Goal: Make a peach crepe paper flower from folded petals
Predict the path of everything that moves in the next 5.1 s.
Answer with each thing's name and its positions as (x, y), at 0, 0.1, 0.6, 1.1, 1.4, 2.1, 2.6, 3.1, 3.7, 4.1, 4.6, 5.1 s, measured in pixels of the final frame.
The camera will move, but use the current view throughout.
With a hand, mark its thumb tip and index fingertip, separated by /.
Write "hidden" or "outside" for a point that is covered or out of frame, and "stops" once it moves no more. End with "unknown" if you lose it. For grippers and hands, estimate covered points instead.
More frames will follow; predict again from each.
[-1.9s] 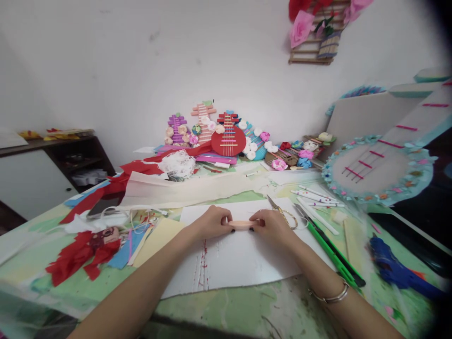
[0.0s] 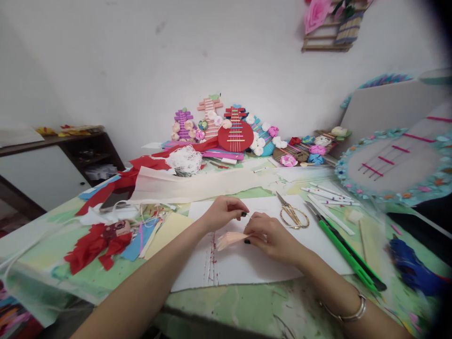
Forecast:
folded peach crepe paper: (234, 239) (233, 237) (236, 233) (241, 218) (241, 223) (252, 207) (253, 206) (253, 202) (253, 202) (254, 202) (260, 199) (254, 205)
thin white string: hidden hidden (235, 198) (239, 201) (246, 211) hidden hidden hidden (250, 222) (249, 222) (255, 222) (254, 222)
left hand: (243, 214)/(248, 214) (240, 210)/(245, 211) (228, 188)/(229, 187) (241, 199)/(241, 199) (246, 208)/(248, 209) (249, 206)/(250, 208) (254, 209)/(253, 211) (253, 208)/(253, 210) (254, 209)/(253, 210) (254, 209)/(254, 211) (258, 212)/(257, 215) (258, 226)/(265, 221)
right hand: (250, 238)/(246, 242) (250, 237)/(247, 241) (251, 231)/(246, 236) (256, 222)/(252, 223) (252, 227)/(250, 229) (257, 212)/(249, 204) (258, 211)/(252, 203) (260, 210)/(256, 199) (259, 209)/(256, 201) (261, 209)/(256, 201) (265, 203)/(261, 204) (261, 210)/(257, 206)

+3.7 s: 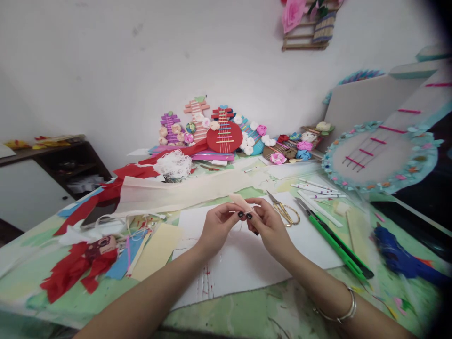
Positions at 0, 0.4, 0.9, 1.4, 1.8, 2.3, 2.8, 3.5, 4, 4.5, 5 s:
folded peach crepe paper: (242, 204) (243, 205) (248, 202) (243, 208) (245, 209) (243, 224) (239, 215) (244, 209) (253, 199) (242, 205) (239, 204)
thin white string: (240, 225) (239, 225) (245, 225) (245, 225) (243, 218) (239, 225) (233, 227) (249, 225) (250, 230) (244, 223) (244, 229)
left hand: (244, 212)/(243, 213) (243, 212)/(244, 214) (247, 215)/(247, 218) (249, 229)/(255, 223) (240, 223)/(241, 230) (242, 226)/(244, 227) (238, 218)/(240, 222) (243, 231)/(246, 237) (245, 253)/(245, 262) (248, 217)/(242, 212) (246, 218)/(244, 211)
right hand: (248, 211)/(246, 204) (250, 212)/(245, 203) (254, 205)/(251, 206) (250, 213)/(246, 209) (254, 215)/(252, 210) (245, 227)/(243, 230) (249, 216)/(249, 216) (253, 211)/(253, 211) (259, 203)/(262, 205) (251, 207)/(253, 208) (246, 210)/(248, 209)

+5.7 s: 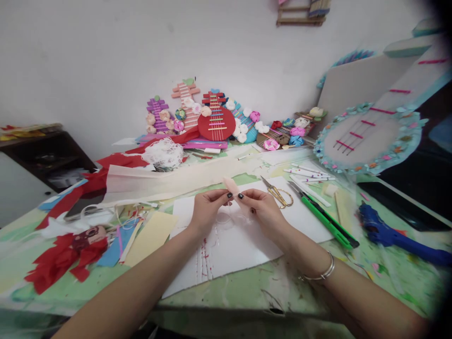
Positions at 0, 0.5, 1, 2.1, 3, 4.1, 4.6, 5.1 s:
folded peach crepe paper: (234, 191) (238, 198) (238, 198) (240, 199) (239, 199) (239, 206) (241, 206) (237, 202)
left hand: (233, 194)/(233, 193) (236, 198)/(236, 194) (236, 196)/(234, 194) (237, 199)/(234, 199) (238, 199)/(230, 192) (239, 204)/(245, 210) (237, 205)/(243, 204) (238, 200)/(237, 199)
right hand: (240, 195)/(239, 198) (238, 201)/(240, 199) (239, 196)/(238, 196) (242, 198)/(240, 196) (240, 198)/(238, 195) (242, 199)/(237, 180) (247, 194)/(241, 183) (238, 206)/(243, 172)

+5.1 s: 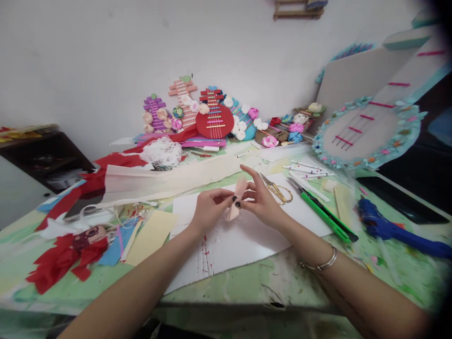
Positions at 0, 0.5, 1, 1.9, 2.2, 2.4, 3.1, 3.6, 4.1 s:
folded peach crepe paper: (237, 200) (233, 195) (237, 190) (238, 200) (234, 200) (229, 206) (231, 203) stops
left hand: (237, 197)/(237, 196) (232, 192)/(233, 186) (230, 195)/(240, 189) (231, 203)/(239, 197) (235, 203)/(239, 199) (227, 201)/(232, 195) (234, 207)/(235, 198) (234, 204)/(236, 197) (228, 198)/(233, 202)
right hand: (238, 203)/(242, 169) (240, 195)/(239, 190) (243, 196)/(244, 168) (243, 200)/(240, 201) (240, 201)/(235, 205) (241, 201)/(236, 205) (242, 202)/(237, 204) (239, 202)/(236, 203) (237, 205)/(233, 206)

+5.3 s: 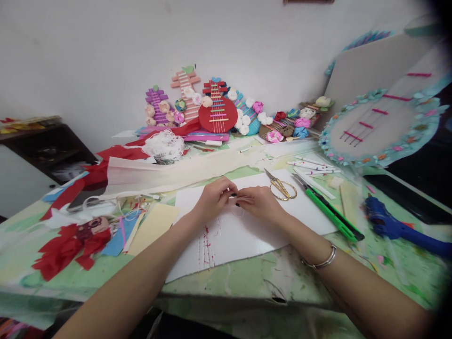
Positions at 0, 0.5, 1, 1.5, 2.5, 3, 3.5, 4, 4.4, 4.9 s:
folded peach crepe paper: (232, 198) (232, 198) (230, 197) (237, 194) (232, 183) (235, 186) (235, 184) stops
left hand: (226, 192)/(236, 195) (228, 191)/(235, 195) (228, 189)/(234, 191) (214, 175)/(215, 174) (236, 193)/(236, 192) (236, 192)/(239, 191) (237, 191)/(240, 191) (240, 190)/(237, 192) (238, 188)/(235, 189) (237, 186)/(230, 189)
right hand: (241, 201)/(233, 199) (239, 202)/(235, 203) (235, 197)/(231, 198) (247, 192)/(242, 196) (241, 196)/(232, 189) (241, 194)/(236, 191) (243, 194)/(238, 191) (246, 193)/(238, 193) (241, 194)/(234, 194) (243, 192)/(243, 199)

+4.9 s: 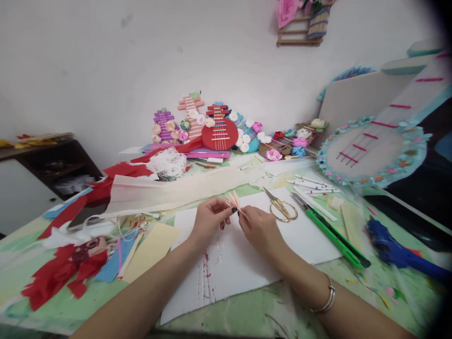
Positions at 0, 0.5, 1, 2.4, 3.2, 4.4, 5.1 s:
folded peach crepe paper: (235, 203) (236, 205) (237, 205) (241, 212) (240, 212) (245, 210) (235, 223)
left hand: (237, 209)/(230, 210) (236, 209)/(233, 208) (236, 213)/(238, 214) (244, 215)/(241, 219) (239, 210)/(238, 213) (233, 221)/(241, 216) (236, 218)/(239, 217)
right hand: (243, 214)/(243, 221) (243, 215)/(243, 221) (247, 212)/(246, 219) (245, 213)/(243, 218) (245, 205)/(247, 210) (248, 206)/(249, 210) (246, 209)/(249, 213)

